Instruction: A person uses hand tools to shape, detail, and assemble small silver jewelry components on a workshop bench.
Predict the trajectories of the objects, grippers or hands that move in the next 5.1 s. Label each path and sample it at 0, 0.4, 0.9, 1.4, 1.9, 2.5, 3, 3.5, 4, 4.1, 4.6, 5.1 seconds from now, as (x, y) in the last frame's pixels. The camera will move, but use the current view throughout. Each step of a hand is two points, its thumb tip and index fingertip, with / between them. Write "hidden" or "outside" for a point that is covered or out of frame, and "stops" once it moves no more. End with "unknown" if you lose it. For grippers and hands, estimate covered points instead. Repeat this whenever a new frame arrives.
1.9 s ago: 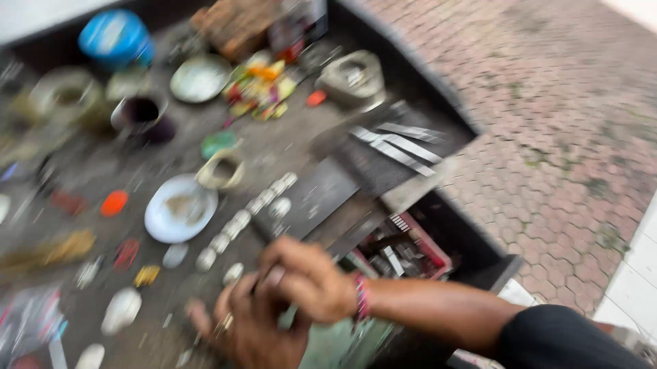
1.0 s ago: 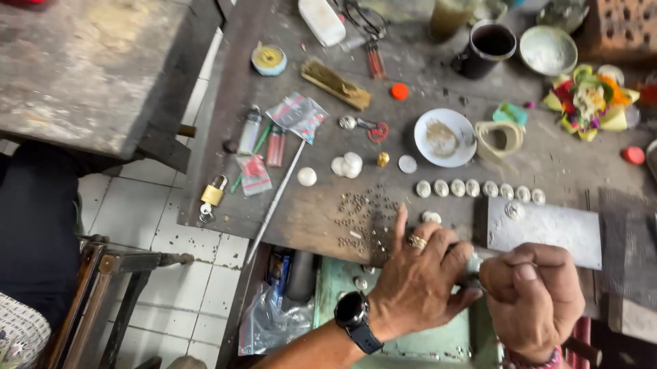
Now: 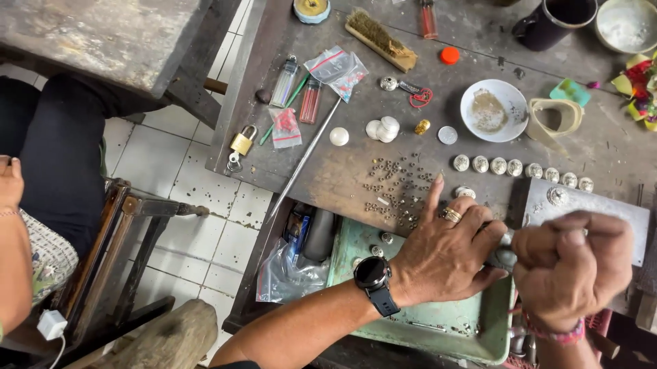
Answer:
dark metal doming punch: (510, 246) (518, 241) (528, 235) (520, 239) hidden hidden (526, 240) hidden hidden hidden hidden (526, 240)
left hand: (506, 271)/(497, 229) (524, 268)/(516, 227) (520, 261)/(511, 221) (521, 259)/(511, 219) (523, 262)/(513, 223) (522, 261)/(514, 224) (521, 261)/(513, 221) (525, 259)/(514, 220) (520, 261)/(510, 222) (523, 261)/(511, 221) stops
right hand: (572, 231)/(558, 233) (570, 226)/(557, 228) (584, 232)/(569, 230) (571, 240)/(556, 240) (578, 228)/(561, 229) (579, 226)/(564, 225) (574, 234)/(559, 236) (583, 240)/(573, 232) (589, 221)/(580, 217) (589, 232)/(579, 229) (586, 222)/(570, 220) (578, 237)/(564, 235)

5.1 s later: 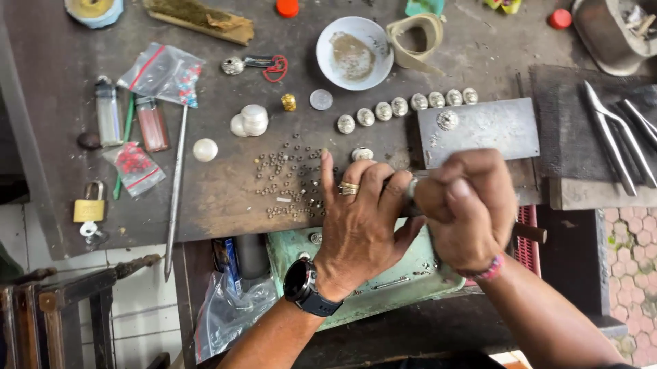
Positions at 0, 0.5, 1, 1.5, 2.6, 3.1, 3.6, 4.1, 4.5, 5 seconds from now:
left hand: (429, 214)/(406, 178) (428, 214)/(405, 180) (427, 214)/(404, 176) (427, 215)/(405, 176) (427, 239)/(404, 188) (429, 227)/(405, 185) (435, 210)/(411, 174) stops
right hand: (459, 177)/(446, 179) (455, 164)/(444, 165) (459, 178)/(446, 181) (449, 174)/(437, 175) (461, 174)/(456, 200) (458, 177)/(453, 183) (463, 166)/(451, 165) (466, 182)/(457, 185) (464, 168)/(452, 169) (465, 181)/(455, 183)

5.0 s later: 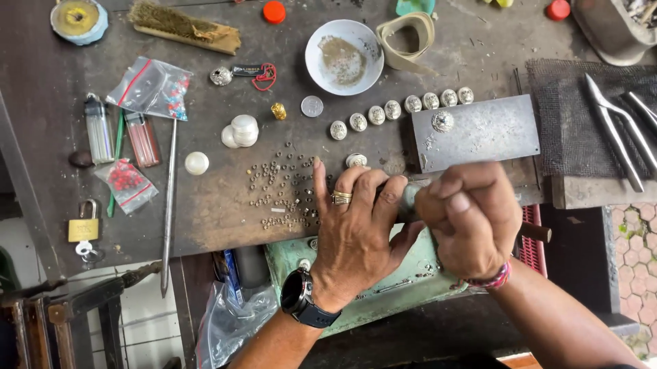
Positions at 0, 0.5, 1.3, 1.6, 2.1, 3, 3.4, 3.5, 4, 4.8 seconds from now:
right hand: (453, 190)/(443, 191) (461, 185)/(447, 185) (459, 170)/(449, 169) (459, 177)/(441, 180) (459, 186)/(447, 188) (448, 185)/(435, 188) (448, 188)/(438, 191) (448, 171)/(435, 175) (445, 190)/(433, 194) (450, 177)/(437, 177)

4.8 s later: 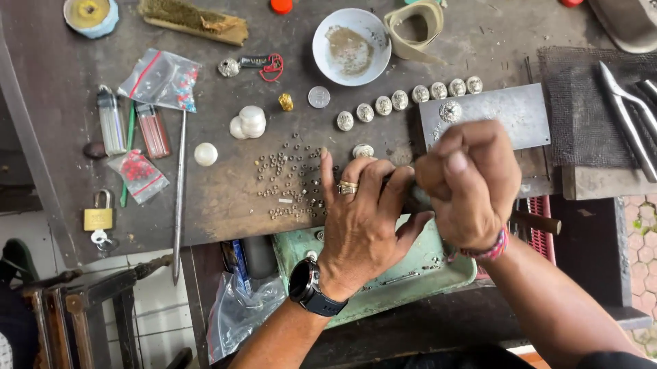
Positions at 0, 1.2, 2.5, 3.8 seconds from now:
dark metal doming punch: hidden hidden (520, 201) (487, 200)
left hand: (435, 211)/(410, 175) (441, 209)/(413, 172) (467, 224)/(434, 172) (458, 220)/(422, 171)
right hand: (459, 164)/(446, 165) (475, 154)/(459, 160) (588, 175)/(565, 162) (555, 203)/(556, 168)

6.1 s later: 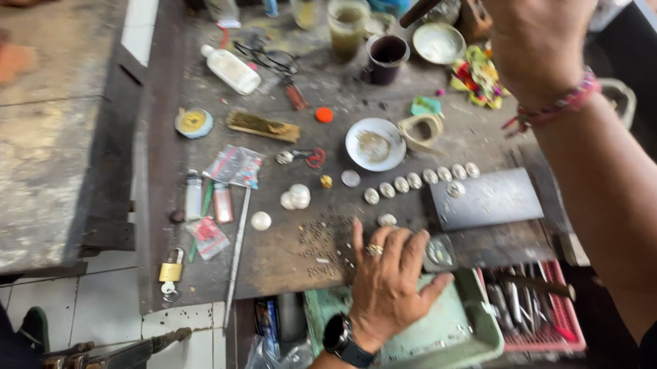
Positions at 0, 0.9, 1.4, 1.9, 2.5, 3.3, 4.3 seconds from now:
dark metal doming punch: hidden (486, 249) (459, 234) (437, 242) (426, 242) hidden hidden
left hand: (453, 276)/(424, 233) (457, 264)/(427, 229) (453, 263)/(425, 228) (447, 261)/(423, 227) stops

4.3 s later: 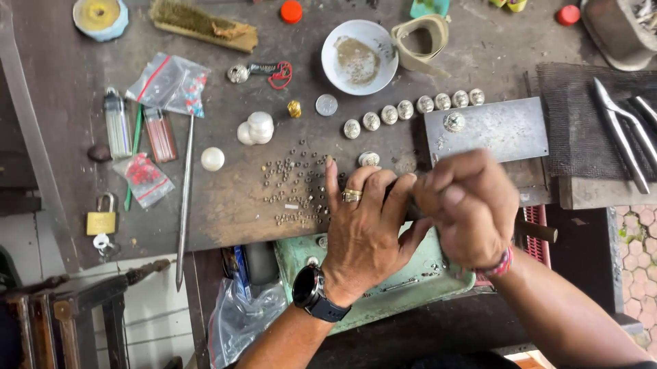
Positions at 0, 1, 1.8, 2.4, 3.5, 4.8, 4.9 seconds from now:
dark metal doming punch: hidden (428, 199) hidden hidden (410, 201) (406, 209) (405, 209)
left hand: (433, 216)/(410, 176) (438, 217)/(415, 177) (421, 210)/(410, 187) (410, 208)/(413, 187) (420, 221)/(395, 190) (425, 217)/(402, 185) (422, 218)/(400, 185)
right hand: (451, 184)/(441, 188) (462, 188)/(448, 178) (467, 171)/(446, 164) (460, 175)/(443, 167) (459, 177)/(454, 183) (453, 172)/(446, 178) (447, 187)/(438, 199)

